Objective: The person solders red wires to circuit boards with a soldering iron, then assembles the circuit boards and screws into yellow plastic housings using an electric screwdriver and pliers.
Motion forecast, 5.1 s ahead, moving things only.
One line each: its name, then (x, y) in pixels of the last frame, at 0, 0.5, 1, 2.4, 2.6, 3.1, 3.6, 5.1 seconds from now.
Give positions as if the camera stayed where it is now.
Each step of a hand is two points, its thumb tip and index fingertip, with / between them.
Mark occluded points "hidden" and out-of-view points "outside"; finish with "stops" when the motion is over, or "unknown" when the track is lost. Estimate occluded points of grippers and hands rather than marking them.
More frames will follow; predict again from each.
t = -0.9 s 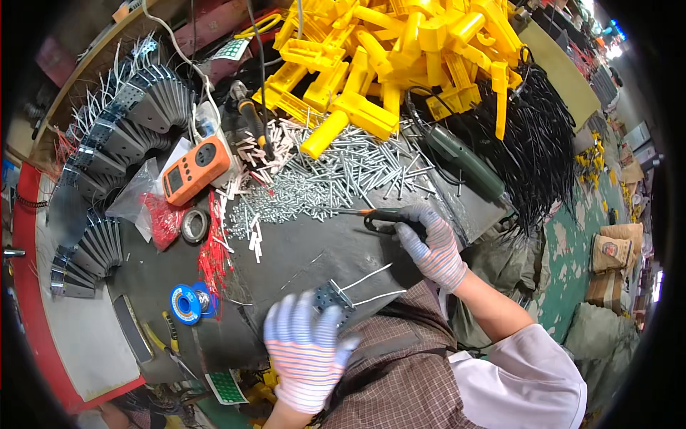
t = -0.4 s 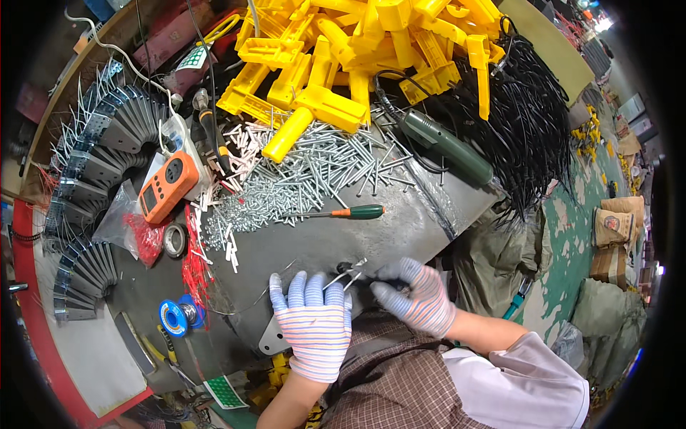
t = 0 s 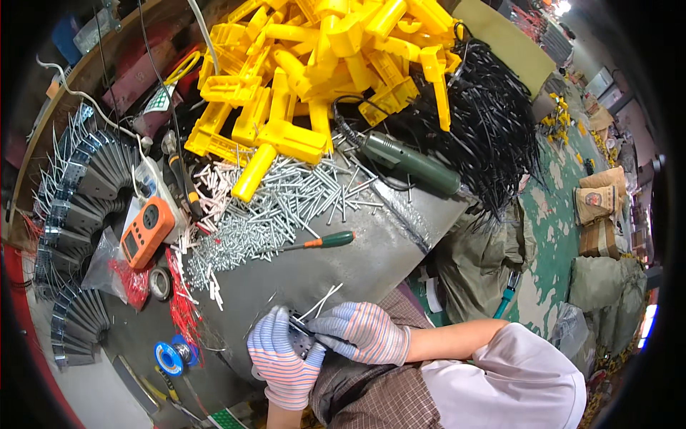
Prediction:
metal plate assembly with white wires: (298, 335) (304, 339) hidden (310, 343) (307, 343) (306, 343) hidden (306, 345)
yellow plastic housing: (277, 146) (277, 146) (230, 324) (299, 313) (296, 310) (293, 301) (287, 283) (320, 298)
left hand: (323, 341)/(282, 313) (329, 339)/(291, 316) (268, 338)/(231, 303) (298, 342)/(270, 329) (298, 335)/(273, 325) (298, 337)/(271, 331) (303, 328)/(269, 321) (331, 335)/(292, 318)
right hand: (322, 343)/(314, 325) (314, 196)/(315, 172) (304, 355)/(286, 319) (318, 309)/(314, 290) (311, 300)/(309, 280) (306, 336)/(300, 325) (293, 321)/(297, 298) (371, 312)/(362, 290)

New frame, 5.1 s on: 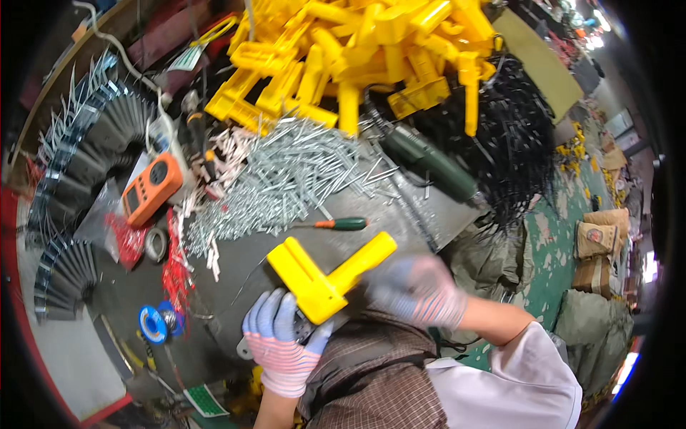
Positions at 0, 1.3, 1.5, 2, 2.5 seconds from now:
dark green electric screwdriver: (427, 163) (437, 231) (417, 240) (434, 230) (435, 234)
right hand: (376, 302)/(369, 278) (472, 187)/(447, 172) (444, 190)/(425, 187) (467, 188)/(443, 175) (473, 194)/(450, 182)

